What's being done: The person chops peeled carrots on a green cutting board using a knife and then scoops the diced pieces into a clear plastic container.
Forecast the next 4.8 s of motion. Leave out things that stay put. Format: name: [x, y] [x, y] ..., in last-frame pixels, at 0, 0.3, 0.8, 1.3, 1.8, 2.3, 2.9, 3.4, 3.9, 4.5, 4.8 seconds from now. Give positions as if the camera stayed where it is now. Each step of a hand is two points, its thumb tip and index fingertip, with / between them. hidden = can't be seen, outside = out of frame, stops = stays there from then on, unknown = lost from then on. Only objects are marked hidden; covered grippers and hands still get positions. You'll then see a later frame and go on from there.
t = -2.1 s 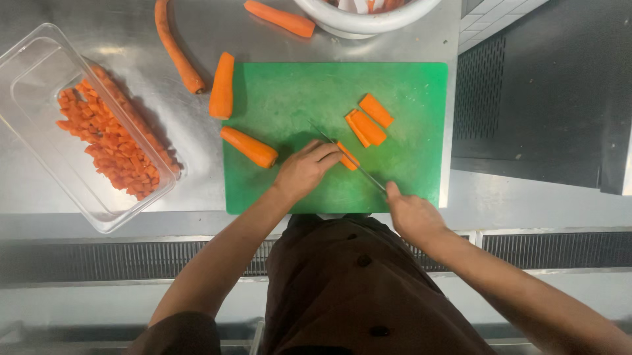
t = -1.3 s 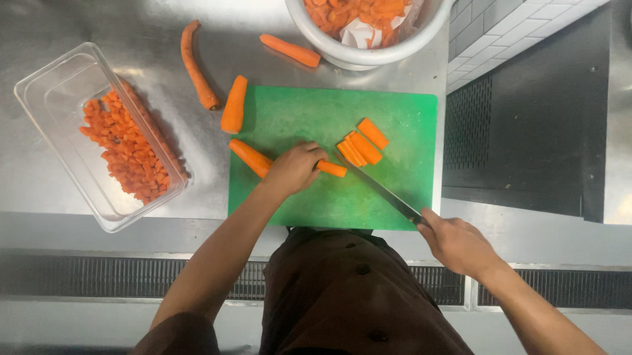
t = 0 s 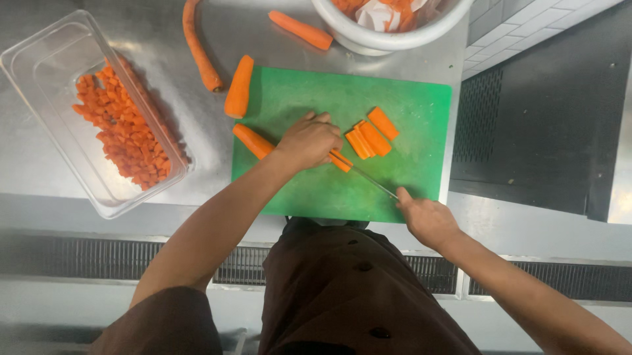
chef's knife with green handle: [375, 183] [419, 210] [427, 195] [418, 202] [412, 192] [403, 190] [399, 199] [398, 195] [420, 219] [424, 198] [404, 188]
short carrot piece: [338, 161] [345, 168] [354, 177] stops
short carrot piece: [357, 145] [357, 145] [364, 151] [353, 149] [353, 155] [352, 158] [364, 173] [366, 173] [380, 172] stops
short carrot piece: [375, 138] [375, 138] [375, 138] [375, 138] [375, 138] [375, 138] [375, 138] [375, 138] [375, 138] [401, 136] [430, 141]
short carrot piece: [383, 123] [383, 123] [383, 123] [383, 123] [383, 123] [383, 123] [383, 123] [383, 123] [383, 123] [390, 114] [370, 114]
left hand: [324, 162]/[330, 153] [328, 170]/[335, 159] [354, 153]/[359, 147] [344, 152]/[352, 143] [340, 156]/[347, 148] [339, 157]/[345, 150] [347, 165]/[353, 160] [358, 174]/[361, 168] [375, 179]/[381, 168] [363, 138]/[377, 119] [376, 182]/[380, 160]
right hand: [401, 206]/[407, 201] [456, 243]/[456, 229] [449, 235]/[452, 237] [454, 235]/[459, 228] [447, 220]/[451, 215] [441, 218]/[434, 199] [426, 224]/[432, 219] [428, 223]/[432, 213] [443, 262]/[447, 262] [431, 240]/[436, 235] [414, 228]/[421, 223]

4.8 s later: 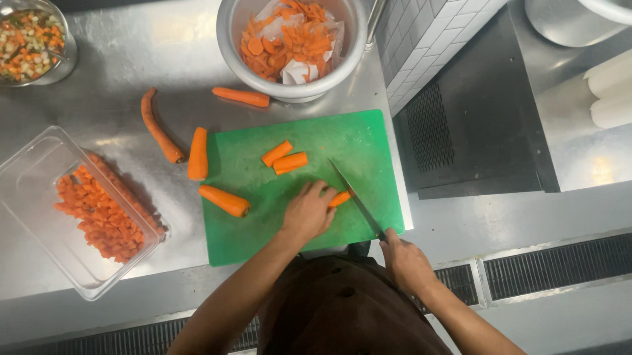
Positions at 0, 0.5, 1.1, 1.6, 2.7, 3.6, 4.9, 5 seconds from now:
chef's knife with green handle: [364, 210] [356, 203] [355, 204] [354, 207] [373, 214] [370, 229] [349, 203] [347, 201]
short carrot piece: [299, 209] [299, 209] [299, 209] hidden hidden [309, 210] [330, 200] [331, 200]
short carrot piece: [339, 199] [341, 198] [337, 197] [339, 199] [350, 192] hidden hidden hidden
left hand: [335, 210]/[333, 190] [338, 206]/[340, 194] [340, 207]/[339, 193] [333, 204]/[336, 195] [348, 196]/[342, 193] [299, 211]/[311, 194] [333, 205]/[336, 192] [332, 207]/[337, 193]
right hand: [384, 245]/[390, 239] [376, 238]/[380, 229] [382, 241]/[387, 233] [376, 244]/[381, 234] [385, 235]/[393, 226] [392, 260]/[398, 257] [370, 240]/[374, 234] [368, 235]/[374, 230]

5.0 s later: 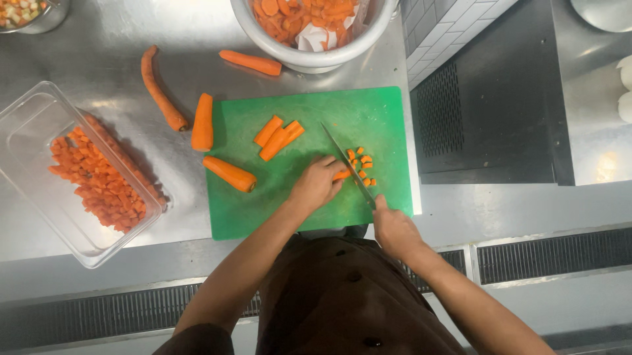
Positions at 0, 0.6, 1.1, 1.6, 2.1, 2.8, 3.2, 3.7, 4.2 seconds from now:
chef's knife with green handle: [355, 177] [354, 179] [353, 179] [361, 172] [376, 189] [362, 206] [368, 198] [367, 211] [367, 214]
short carrot piece: [274, 145] [274, 145] [274, 145] [274, 145] [274, 145] [276, 146] [334, 184] [331, 183] [338, 186]
left hand: [340, 183]/[345, 169] [335, 182]/[335, 169] [337, 182]/[338, 170] [344, 181]/[341, 166] [358, 178]/[356, 172] [280, 156]/[276, 136] [325, 197]/[332, 189] [323, 193]/[330, 184] [339, 206]/[340, 168]
right hand: [376, 212]/[381, 207] [379, 215]/[383, 208] [375, 218]/[381, 212] [379, 211]/[386, 202] [388, 213]/[399, 198] [388, 234]/[395, 231] [397, 227]/[403, 221] [401, 244]/[405, 236] [395, 243]/[395, 235]

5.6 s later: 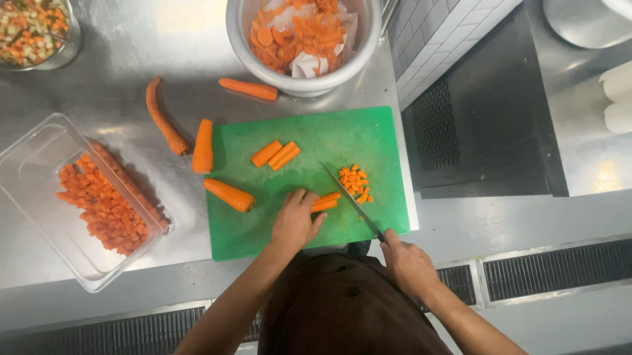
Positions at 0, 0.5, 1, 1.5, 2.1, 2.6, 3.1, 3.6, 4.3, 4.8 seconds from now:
chef's knife with green handle: [359, 210] [354, 200] [349, 195] [349, 196] [340, 193] [339, 190] [342, 196] [340, 196] [361, 211] [355, 212]
short carrot piece: [283, 156] [283, 156] [283, 156] [283, 156] [283, 156] [283, 156] [283, 156] [283, 156] [295, 160] [314, 193]
left hand: [323, 217]/[316, 198] [328, 202]/[325, 189] [329, 202]/[328, 190] [333, 201]/[331, 187] [321, 203]/[323, 193] [325, 203]/[324, 194] [327, 200]/[327, 191] [327, 200]/[328, 190] [284, 168]/[286, 157] [296, 198]/[302, 187]
right hand: [383, 246]/[388, 239] [377, 232]/[382, 227] [372, 229]/[377, 225] [374, 232]/[380, 226] [364, 231]/[368, 226] [366, 223]/[372, 219] [365, 230]/[372, 224] [362, 235]/[369, 231] [386, 245]/[391, 237] [387, 242]/[392, 231]

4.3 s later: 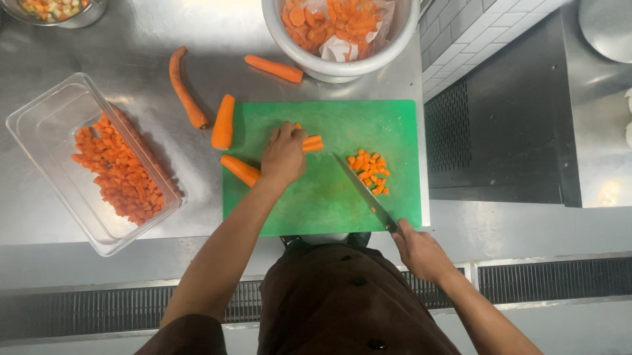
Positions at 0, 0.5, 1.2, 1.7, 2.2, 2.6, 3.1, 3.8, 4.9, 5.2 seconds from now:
chef's knife with green handle: [371, 201] [366, 201] [360, 205] [384, 200] [355, 187] [358, 183] [353, 180] [346, 176] stops
short carrot piece: [309, 144] [326, 178] [327, 179] [328, 182] [330, 178] stops
left hand: [298, 151]/[300, 140] [308, 181]/[315, 170] [312, 199]/[321, 156] [312, 191]/[328, 170] [326, 191]/[325, 174] [330, 190]/[328, 174] [334, 186]/[329, 172] [331, 190]/[331, 174] [332, 188]/[333, 176] [335, 189]/[336, 174]
right hand: [393, 237]/[399, 229] [395, 234]/[401, 223] [382, 228]/[387, 221] [406, 235]/[412, 232] [374, 226]/[380, 221] [384, 223]/[390, 218] [372, 222]/[378, 213] [364, 213]/[370, 201] [363, 220]/[369, 204] [362, 212]/[369, 205]

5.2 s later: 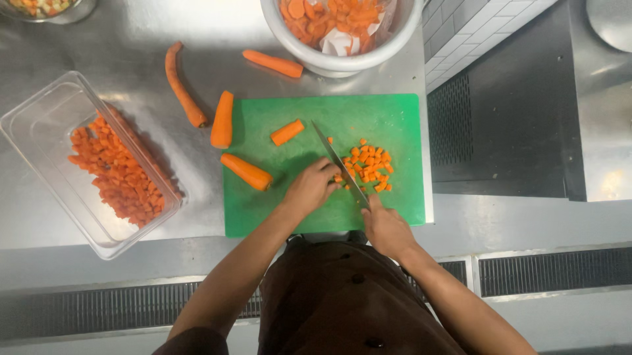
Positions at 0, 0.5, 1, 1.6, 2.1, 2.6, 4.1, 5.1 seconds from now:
chef's knife with green handle: [347, 176] [382, 194] [362, 208] [369, 197] [365, 204] [367, 208] [352, 180] [340, 177]
short carrot piece: [286, 132] [286, 132] [292, 130] [335, 183] [334, 183] [339, 188] [336, 179] [331, 182]
left hand: [339, 188]/[340, 173] [361, 173]/[355, 169] [293, 143]/[290, 123] [317, 189]/[326, 181] [318, 189]/[325, 180] [325, 179]/[334, 180] [331, 186]/[333, 174] [328, 190]/[334, 175]
right hand: [367, 211]/[374, 204] [391, 212]/[403, 203] [390, 235]/[398, 233] [402, 226]/[407, 220] [401, 238]/[405, 226] [391, 233]/[397, 226] [376, 216]/[381, 209] [362, 215]/[368, 209]

